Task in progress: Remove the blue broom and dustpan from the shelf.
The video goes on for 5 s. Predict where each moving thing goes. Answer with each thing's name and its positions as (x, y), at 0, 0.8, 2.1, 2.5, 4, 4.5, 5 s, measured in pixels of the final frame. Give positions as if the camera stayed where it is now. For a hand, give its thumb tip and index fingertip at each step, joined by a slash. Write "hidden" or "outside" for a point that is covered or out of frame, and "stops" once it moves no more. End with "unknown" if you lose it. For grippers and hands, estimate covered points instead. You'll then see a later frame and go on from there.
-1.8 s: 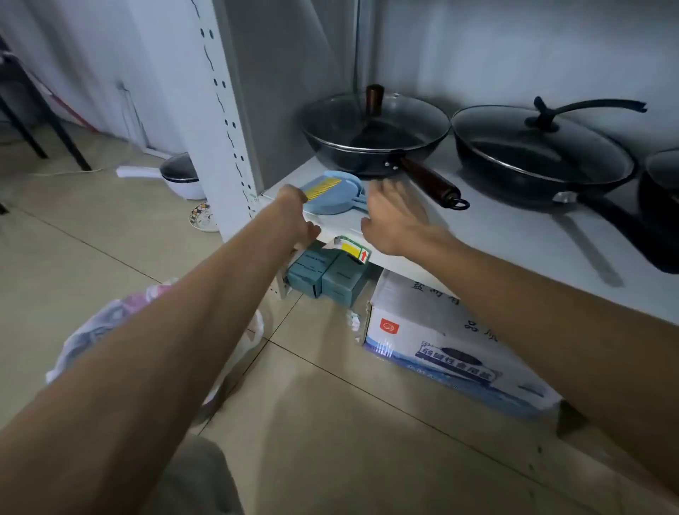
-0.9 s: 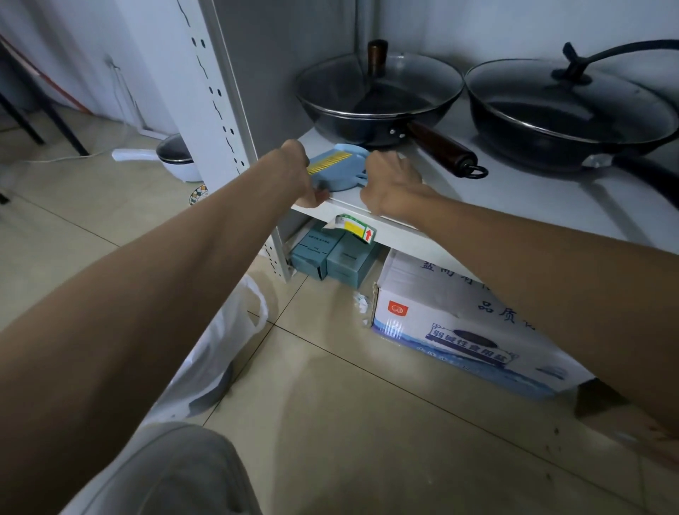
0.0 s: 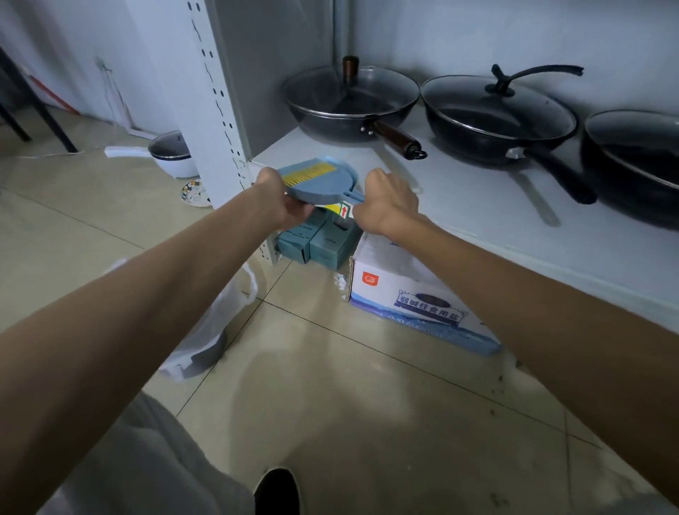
small blue dustpan: (318, 182) (321, 208) (339, 173) (312, 177) hidden (312, 161) (313, 163)
blue hand broom with yellow bristles: (318, 181) (321, 216) (340, 189) (344, 179) (355, 178) (351, 186) (360, 183)
left hand: (286, 178)/(307, 183) (274, 215)/(292, 213) (285, 174)/(308, 180) (276, 175)/(297, 181) unknown
right hand: (361, 205)/(367, 192) (362, 253)/(379, 270) (376, 239)/(375, 241) (379, 228)/(383, 235) (395, 215)/(393, 232) (391, 221)/(393, 236) (397, 220)/(391, 236)

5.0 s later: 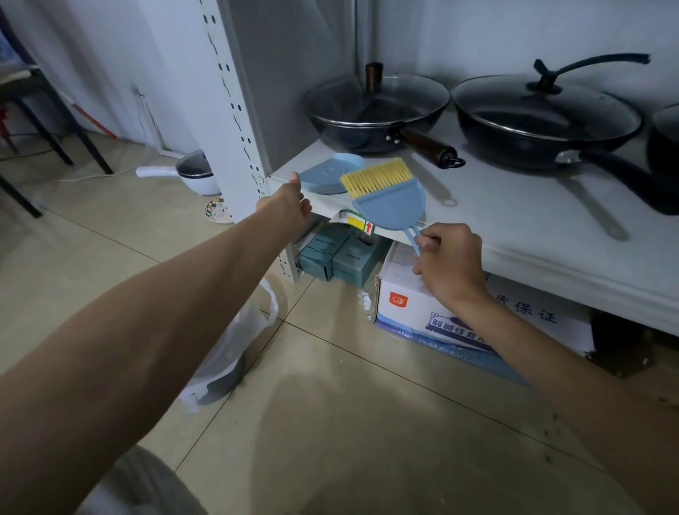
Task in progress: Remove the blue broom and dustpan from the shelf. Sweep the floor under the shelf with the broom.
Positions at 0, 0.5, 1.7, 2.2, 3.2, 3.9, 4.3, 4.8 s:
blue hand broom with yellow bristles: (386, 198) (358, 216) (344, 301) (341, 300) (339, 290) (344, 279) (345, 286) (348, 310)
left hand: (296, 169)/(294, 193) (274, 237)/(263, 243) (309, 305)/(301, 287) (348, 239)/(343, 208) (389, 225)/(390, 200) (409, 238)/(409, 188) stops
right hand: (430, 238)/(423, 256) (408, 256)/(405, 271) (365, 309)/(377, 302) (357, 312)/(364, 300) (351, 300)/(358, 288) (352, 290)/(361, 277) (352, 294)/(355, 284) (347, 327)/(344, 327)

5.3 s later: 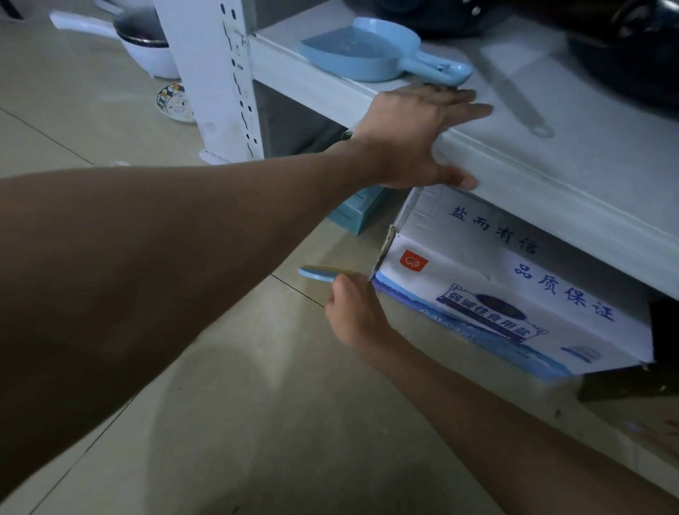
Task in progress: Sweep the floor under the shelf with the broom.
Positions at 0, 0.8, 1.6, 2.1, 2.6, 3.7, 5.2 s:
blue hand broom with yellow bristles: (321, 274) (340, 268) (327, 257) hidden hidden (355, 356) (467, 400)
pile of white paper scraps: (355, 287) (346, 337) (346, 337) (346, 337) hidden hidden hidden
right hand: (337, 289)/(336, 287) (346, 289)/(344, 285) (340, 273)/(341, 272) unknown

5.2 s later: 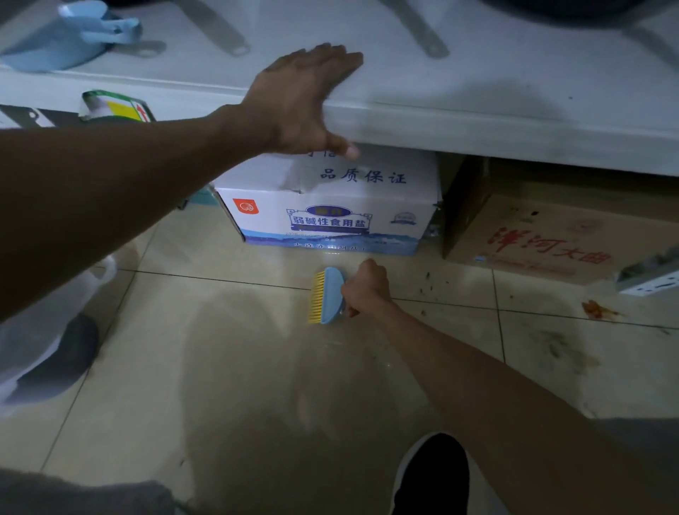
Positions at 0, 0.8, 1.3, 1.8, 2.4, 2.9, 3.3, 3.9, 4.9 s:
blue hand broom with yellow bristles: (329, 295) (386, 296) (398, 284) (441, 252) (441, 234) (441, 221) (442, 242) (438, 233) (440, 242)
left hand: (357, 150)/(357, 50) (496, 164)/(525, 61) stops
right hand: (343, 292)/(352, 287) (405, 297)/(413, 289) (420, 269)/(422, 268) (456, 235)/(456, 237) (437, 205)/(440, 207) (429, 238)/(436, 238) (443, 268)/(443, 263) (446, 243)/(452, 236) (436, 274)/(437, 268)

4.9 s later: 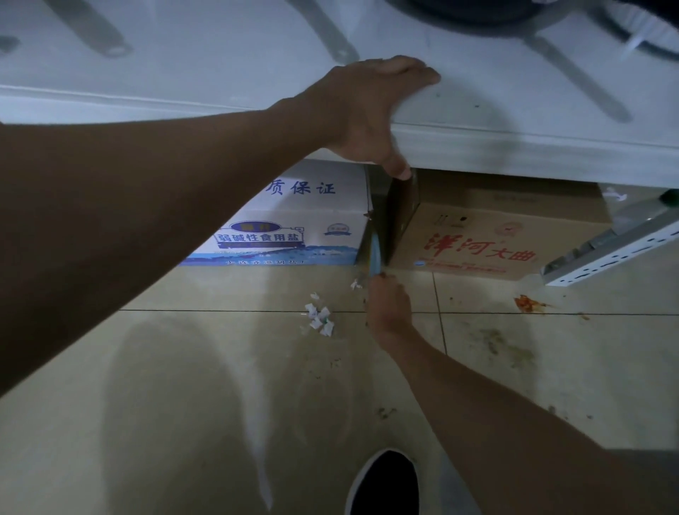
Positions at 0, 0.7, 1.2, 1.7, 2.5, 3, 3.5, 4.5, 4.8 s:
blue hand broom with yellow bristles: (375, 253) (379, 217) (369, 244) (378, 260) (376, 253) (372, 234) (374, 271) (333, 300) (326, 281)
pile of white paper scraps: (318, 319) (318, 319) (318, 319) (318, 319) (318, 319) (318, 319) (318, 319) (313, 318) (304, 321)
right hand: (373, 285)/(374, 279) (376, 243)/(380, 241) (372, 272)/(377, 269) (385, 280)/(388, 279) (381, 280)/(388, 272) (377, 255)/(379, 251) (394, 299)/(390, 287) (333, 331)/(329, 327) (339, 286)/(343, 269)

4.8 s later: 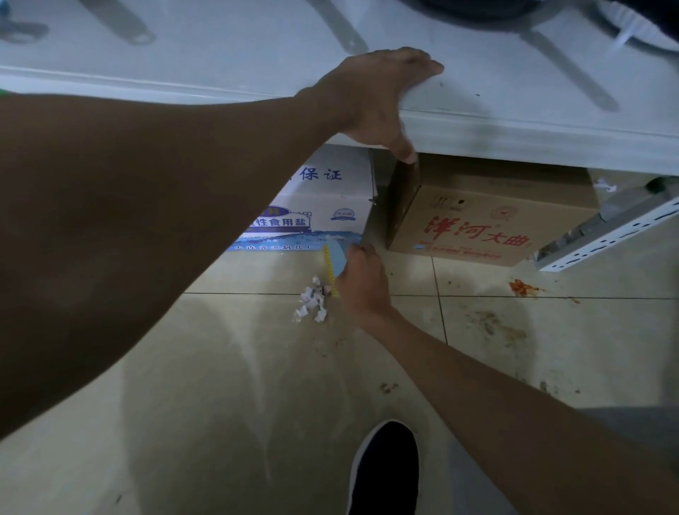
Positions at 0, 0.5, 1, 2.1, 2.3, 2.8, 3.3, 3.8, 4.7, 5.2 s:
blue hand broom with yellow bristles: (334, 262) (272, 327) (342, 290) (404, 277) (382, 288) (421, 291) (427, 279) (468, 261) (561, 270) (563, 245)
pile of white paper scraps: (312, 302) (312, 285) hidden (421, 303) (421, 304) (421, 305) (422, 307) (420, 295) stops
left hand: (413, 158)/(432, 60) (413, 158)/(430, 62) (414, 158)/(431, 62) (415, 156)/(441, 60) (417, 155)/(440, 59) (416, 154)/(440, 59) (417, 156)/(444, 60) (448, 162)/(472, 62) (645, 190)/outside (607, 173)/outside
right hand: (346, 267)/(350, 251) (304, 310)/(296, 310) (370, 282)/(365, 281) (444, 270)/(432, 276) (415, 277)/(406, 280) (455, 281)/(454, 282) (440, 247)/(442, 249) (477, 229)/(493, 238) (592, 258)/(600, 253) (590, 240)/(576, 244)

